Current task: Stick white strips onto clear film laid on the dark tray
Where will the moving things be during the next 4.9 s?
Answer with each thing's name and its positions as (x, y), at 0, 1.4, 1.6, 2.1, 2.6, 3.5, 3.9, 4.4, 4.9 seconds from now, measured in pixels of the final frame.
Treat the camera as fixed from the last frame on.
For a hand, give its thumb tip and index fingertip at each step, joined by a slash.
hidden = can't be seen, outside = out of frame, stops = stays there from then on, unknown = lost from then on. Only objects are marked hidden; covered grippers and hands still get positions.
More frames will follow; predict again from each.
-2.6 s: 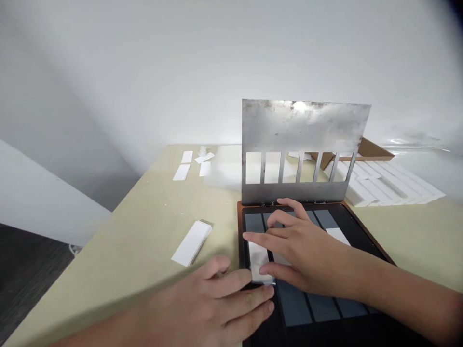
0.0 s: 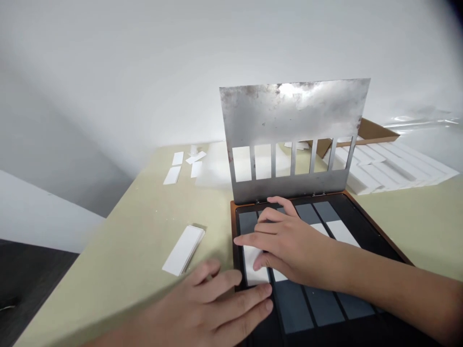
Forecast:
left hand: outside/(266, 305) (249, 333)/(259, 290) (246, 313)/(256, 274) (235, 311)/(252, 276) (253, 318)/(259, 283) (241, 310)/(257, 288) (242, 314)/(259, 286) (239, 312)/(259, 285) (238, 310)/(262, 280)
right hand: (251, 261)/(237, 244) (256, 256)/(235, 240) (254, 268)/(235, 242) (253, 256)/(235, 241) (252, 254)/(240, 229) (259, 244)/(248, 243) (262, 247)/(253, 255) (265, 251)/(251, 260) (262, 255)/(258, 263)

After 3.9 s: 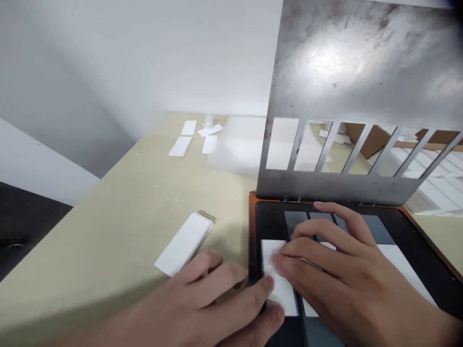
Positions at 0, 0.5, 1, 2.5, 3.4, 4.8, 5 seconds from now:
white strip with clear film: (279, 277) (279, 277) (278, 277) (290, 294) (284, 294) outside outside
left hand: (253, 344)/(280, 313) (249, 342)/(281, 312) (248, 338)/(289, 309) (276, 309)/(296, 287) (275, 315)/(287, 278) outside outside
right hand: (294, 265)/(277, 270) (298, 271)/(274, 276) (293, 274)/(282, 281) (335, 290)/(322, 293) (309, 312)/(298, 303) (313, 344)/(271, 335) (307, 346)/(275, 336)

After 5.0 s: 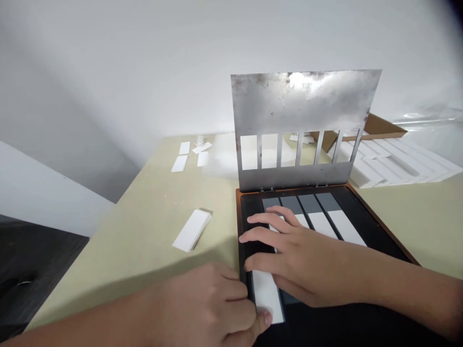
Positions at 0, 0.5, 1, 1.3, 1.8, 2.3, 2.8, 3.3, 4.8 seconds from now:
white strip with clear film: (265, 291) (266, 290) (267, 298) stops
left hand: (265, 323)/(268, 328) (267, 328)/(263, 331) (262, 325)/(234, 345) (260, 326)/outside (262, 326)/(235, 346) (263, 327)/(245, 343) (266, 329)/(270, 334) (266, 334)/(273, 337) outside/(275, 328)
right hand: (273, 273)/(255, 273) (271, 267)/(259, 268) (273, 272)/(257, 279) (270, 275)/(253, 279) (267, 275)/(251, 277) (266, 295)/(256, 291) (268, 286)/(258, 290) (273, 284)/(264, 287) (304, 331)/(274, 318)

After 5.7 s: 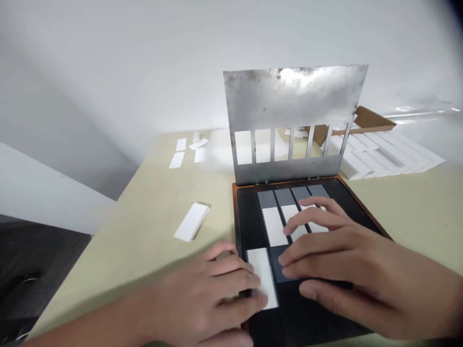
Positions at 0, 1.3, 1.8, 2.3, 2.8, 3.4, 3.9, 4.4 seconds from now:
white strip with clear film: (262, 278) (251, 223) stops
left hand: (254, 338)/(271, 308) (275, 258)/(282, 238) (272, 255)/(280, 236) (270, 259)/(279, 238) (270, 299)/(287, 285) (270, 278)/(278, 236) (266, 302)/(288, 258) (265, 300)/(286, 243)
right hand: (309, 291)/(289, 291) (283, 256)/(280, 232) (281, 243)/(280, 232) (276, 285)/(282, 235) (275, 248)/(284, 232) (276, 252)/(256, 205) (273, 233)/(258, 209) (285, 216)/(261, 210)

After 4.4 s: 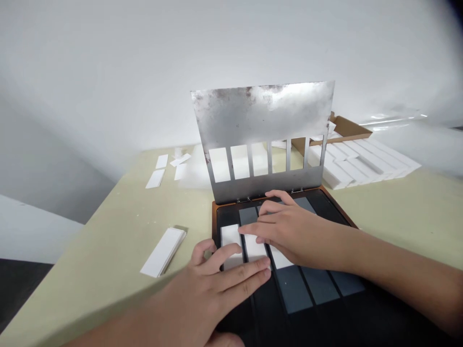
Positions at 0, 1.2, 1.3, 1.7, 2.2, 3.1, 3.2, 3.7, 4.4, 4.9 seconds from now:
white strip with clear film: (280, 255) (280, 255) (280, 255) (280, 255) (280, 255) (280, 255) (280, 255) (280, 255) (281, 244) (280, 244)
left hand: outside/(268, 273) (249, 329)/(262, 272) (252, 330)/(262, 272) (261, 329)/(261, 277) (257, 320)/(261, 277) (244, 302)/(260, 277) (247, 303)/(258, 278) (268, 281)/(265, 282) (271, 271)/(285, 260) (278, 296)/(288, 282)
right hand: (268, 237)/(242, 232) (253, 251)/(241, 218) (251, 250)/(245, 214) (254, 239)/(246, 229) (256, 240)/(258, 247) (257, 245)/(259, 253) (258, 252)/(263, 263) (297, 244)/(287, 244) (291, 276)/(275, 237) (287, 275)/(272, 236)

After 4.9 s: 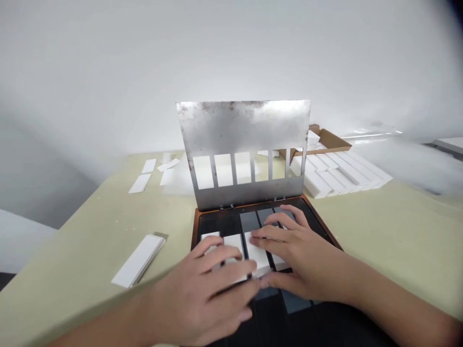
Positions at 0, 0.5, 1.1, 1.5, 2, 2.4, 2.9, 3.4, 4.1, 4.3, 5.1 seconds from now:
left hand: (248, 307)/(260, 292) (256, 303)/(264, 274) (259, 338)/(268, 296) (260, 316)/(270, 278) (258, 309)/(265, 268) (252, 297)/(259, 252) (258, 307)/(265, 276) (255, 305)/(263, 271) (246, 292)/(261, 272) (246, 293)/(260, 271) (268, 279)/(260, 280)
right hand: (261, 285)/(251, 245) (258, 283)/(246, 231) (258, 259)/(249, 236) (261, 248)/(249, 236) (273, 242)/(247, 236) (253, 283)/(243, 235) (259, 244)/(245, 236) (255, 245)/(251, 226) (264, 245)/(256, 250) (264, 247)/(257, 250) (285, 239)/(285, 252)

